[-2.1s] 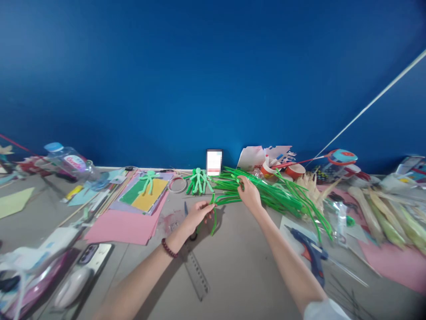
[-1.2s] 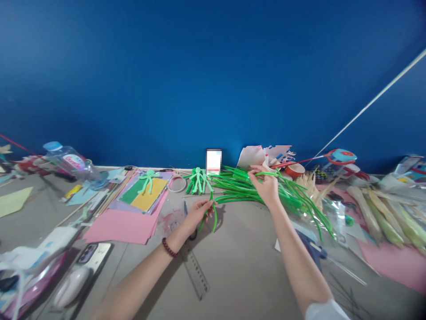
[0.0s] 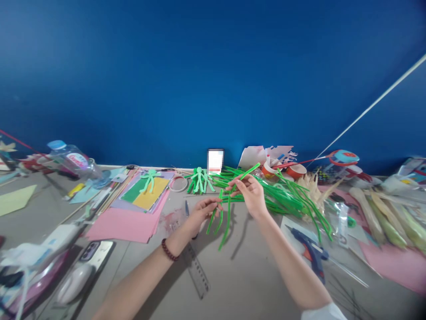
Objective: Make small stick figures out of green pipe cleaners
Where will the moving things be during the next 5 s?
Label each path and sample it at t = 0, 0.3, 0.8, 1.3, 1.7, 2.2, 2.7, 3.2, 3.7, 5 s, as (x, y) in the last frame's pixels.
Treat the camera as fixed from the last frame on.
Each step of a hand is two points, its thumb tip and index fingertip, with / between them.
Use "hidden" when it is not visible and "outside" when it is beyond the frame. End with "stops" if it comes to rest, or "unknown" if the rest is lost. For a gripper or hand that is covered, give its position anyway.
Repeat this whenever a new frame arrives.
short green pipe cleaner: (218, 206) (215, 204) (212, 199) (211, 197) (210, 195) (209, 193) (212, 191) (215, 196) stops
long green pipe cleaner: (230, 192) (247, 214) (229, 232) (226, 233) stops
left hand: (219, 205)/(221, 203) (215, 203)/(211, 197) (209, 195)/(207, 194) (205, 193)/(202, 194) (204, 192)/(202, 193) (198, 189)/(198, 189) (199, 191)/(200, 190) (211, 201)/(213, 206) (213, 200)/(215, 203) (210, 198)/(210, 205)
right hand: (238, 179)/(238, 181) (228, 186)/(227, 190) (221, 197)/(218, 195) (217, 199)/(213, 196) (216, 199)/(211, 196) (219, 197)/(214, 194) (225, 190)/(225, 190) (219, 196)/(220, 197) (222, 195)/(221, 195) (220, 197)/(218, 193)

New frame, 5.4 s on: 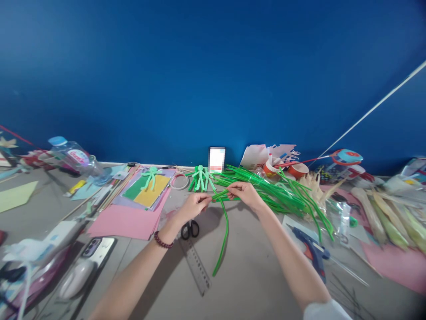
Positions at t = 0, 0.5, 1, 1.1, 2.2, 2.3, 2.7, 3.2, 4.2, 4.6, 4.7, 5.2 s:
left hand: (213, 198)/(208, 208) (211, 201)/(215, 196) (212, 197)/(215, 194) (211, 197)/(214, 194) (212, 198)/(215, 198) (212, 198)/(214, 199) (213, 198)/(214, 199) (213, 197)/(212, 195) (210, 194)/(207, 193) (211, 196)/(210, 194) (212, 198)/(212, 196) (208, 197)/(209, 200)
right hand: (227, 189)/(227, 190) (227, 190)/(227, 191) (226, 189)/(226, 190) (226, 189)/(226, 190) (218, 198)/(211, 196) (218, 198)/(212, 198) (222, 195)/(216, 198) (222, 195)/(216, 195) (227, 192)/(220, 190) (223, 194)/(218, 192) stops

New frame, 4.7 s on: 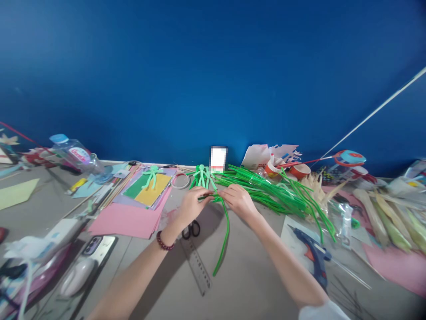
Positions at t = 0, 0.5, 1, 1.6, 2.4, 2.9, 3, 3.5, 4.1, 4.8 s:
short green pipe cleaner: (214, 194) (215, 194) (215, 194) (217, 194) (219, 194) (219, 195) (219, 194) (218, 192) (219, 191) (202, 189)
left hand: (213, 198)/(213, 195) (210, 197)/(211, 200) (211, 197)/(213, 197) (210, 198)/(214, 198) (213, 201)/(215, 200) (213, 201)/(214, 199) (213, 201)/(215, 199) (213, 197)/(215, 194) (214, 198)/(214, 197) (209, 198)/(205, 193)
right hand: (223, 196)/(218, 194) (222, 195)/(218, 194) (223, 195)/(219, 195) (222, 194)/(220, 197) (225, 195)/(220, 190) (225, 194)/(220, 195) (226, 194)/(221, 195) (226, 194)/(222, 185) (229, 186)/(226, 185) (222, 204)/(223, 205)

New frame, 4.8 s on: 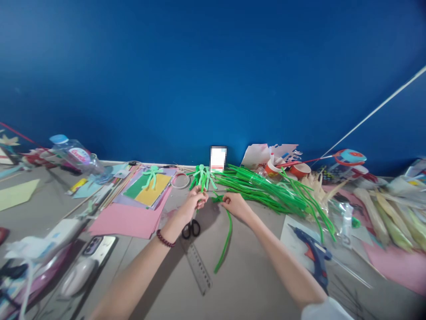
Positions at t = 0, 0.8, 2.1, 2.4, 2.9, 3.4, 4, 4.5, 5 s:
long green pipe cleaner: (231, 229) (222, 197) (217, 208) (216, 216) (214, 225) (215, 227) (211, 221) (209, 217) (207, 216)
left hand: (209, 198)/(205, 193) (216, 206)/(218, 200) (215, 199)/(217, 199) (215, 201)/(218, 200) (220, 199)/(216, 202) (220, 199)/(216, 202) (218, 198)/(215, 199) (218, 199)/(218, 200) (220, 198)/(216, 206)
right hand: (222, 204)/(223, 205) (233, 181)/(237, 187) (227, 188)/(223, 182) (226, 189)/(222, 185) (220, 193)/(217, 188) (218, 194)/(213, 190) (220, 191)/(214, 188) (219, 195)/(216, 194) (218, 195)/(215, 194)

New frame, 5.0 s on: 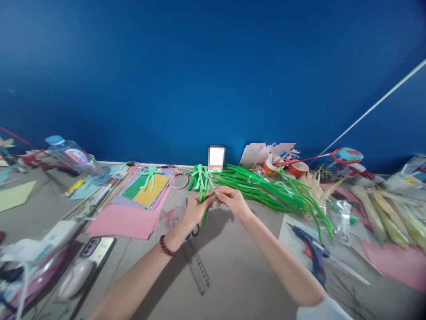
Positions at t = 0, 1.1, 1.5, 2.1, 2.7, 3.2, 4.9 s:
short green pipe cleaner: (202, 195) (200, 194) (203, 197) (209, 200) (209, 201) (200, 194) (195, 192)
long green pipe cleaner: (206, 216) (204, 216) (206, 217) (215, 213) (220, 192) (219, 189) (217, 187)
left hand: (218, 197)/(214, 206) (215, 197)/(214, 202) (219, 202)/(216, 209) (220, 207)/(221, 207) (209, 201)/(214, 196) (212, 195)/(211, 195) (207, 188)/(207, 195)
right hand: (216, 194)/(213, 193) (215, 195)/(212, 192) (216, 200)/(212, 199) (221, 190)/(220, 194) (233, 180)/(232, 185) (236, 179)/(236, 184) (239, 177)/(238, 181)

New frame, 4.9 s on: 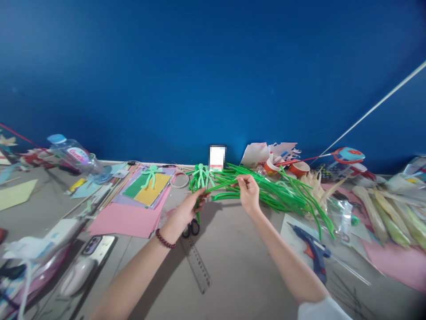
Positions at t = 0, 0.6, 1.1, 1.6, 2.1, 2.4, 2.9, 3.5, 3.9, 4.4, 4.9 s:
short green pipe cleaner: (196, 191) (198, 190) (203, 196) (193, 187) (190, 188) (193, 191) (189, 190) (186, 186) (189, 186) (187, 184) (182, 181)
long green pipe cleaner: (218, 187) (219, 188) (219, 187) (218, 187) (214, 186) (213, 183) (205, 186) (199, 191) (200, 196) (198, 196) (196, 195)
left hand: (208, 187)/(208, 195) (210, 193)/(207, 195) (199, 196)/(207, 193) (209, 190)/(205, 192) (206, 187)/(205, 182) (203, 187)/(209, 187) (206, 186)/(204, 189) (198, 182)/(201, 187) (201, 182)/(204, 189) (200, 181)/(202, 186) (193, 176)/(196, 184)
right hand: (240, 177)/(239, 181) (241, 175)/(241, 181) (239, 176)/(239, 181) (241, 176)/(241, 181) (233, 181)/(234, 187) (237, 181)/(237, 185) (221, 190)/(221, 195) (209, 203)/(209, 208) (207, 206)/(207, 211) (206, 209)/(206, 213) (203, 210)/(205, 214)

